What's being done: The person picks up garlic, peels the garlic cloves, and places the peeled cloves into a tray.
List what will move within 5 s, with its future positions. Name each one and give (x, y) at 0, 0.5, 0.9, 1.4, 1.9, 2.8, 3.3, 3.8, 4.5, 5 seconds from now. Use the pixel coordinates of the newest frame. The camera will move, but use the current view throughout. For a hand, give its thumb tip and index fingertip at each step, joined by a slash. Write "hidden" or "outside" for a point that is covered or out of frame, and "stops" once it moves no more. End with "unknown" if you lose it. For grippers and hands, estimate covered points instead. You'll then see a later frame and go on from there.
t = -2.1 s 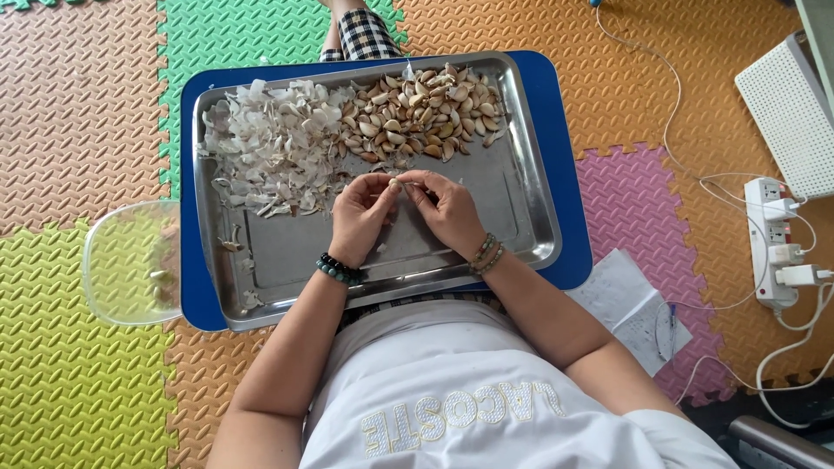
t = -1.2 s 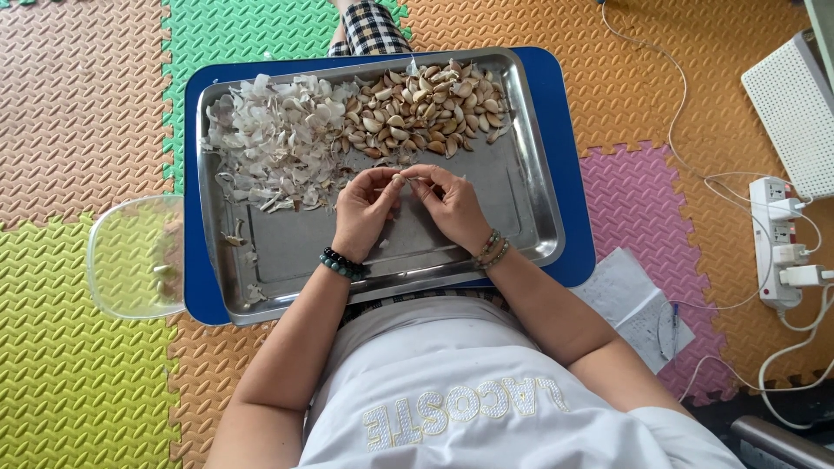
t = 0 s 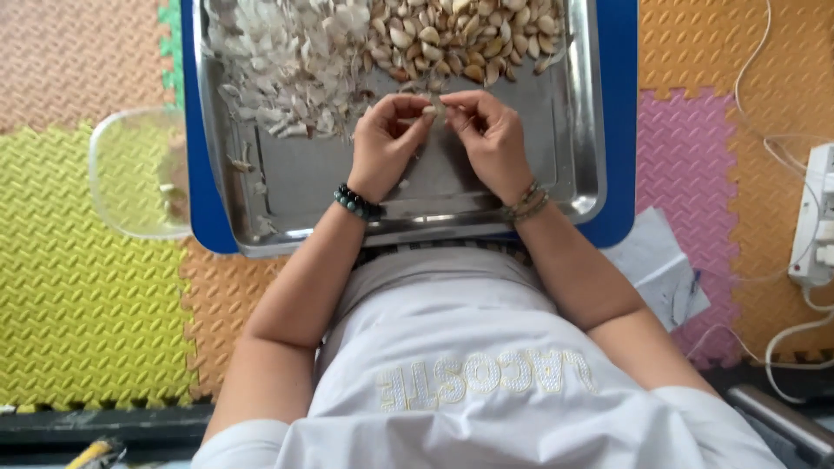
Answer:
right hand: (452, 107)/(440, 98) (443, 119)/(436, 109) (440, 124)/(433, 106) (441, 118)/(435, 103) (447, 116)/(438, 106) (440, 119)/(431, 110) (439, 121)/(430, 107) (447, 118)/(435, 111) stops

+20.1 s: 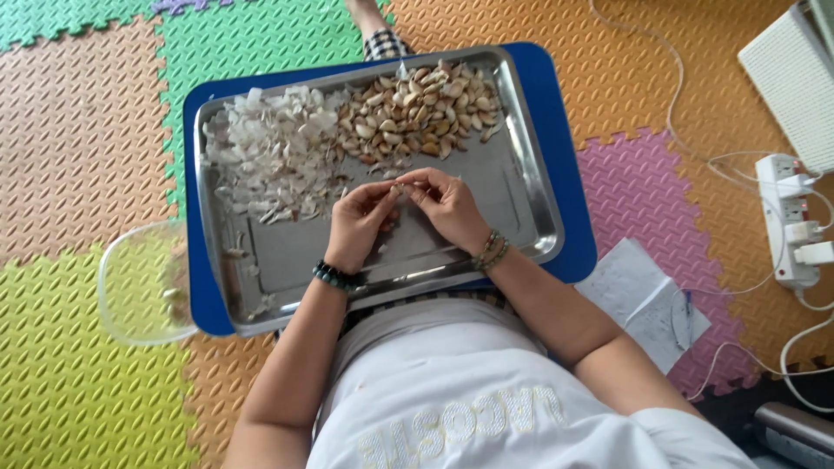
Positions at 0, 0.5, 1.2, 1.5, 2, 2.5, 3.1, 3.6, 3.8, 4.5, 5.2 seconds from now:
right hand: (406, 186)/(399, 180) (433, 164)/(436, 132) (406, 200)/(397, 179) (412, 189)/(402, 178) (408, 185)/(400, 176) (413, 182)/(405, 173) (406, 188)/(400, 179) stops

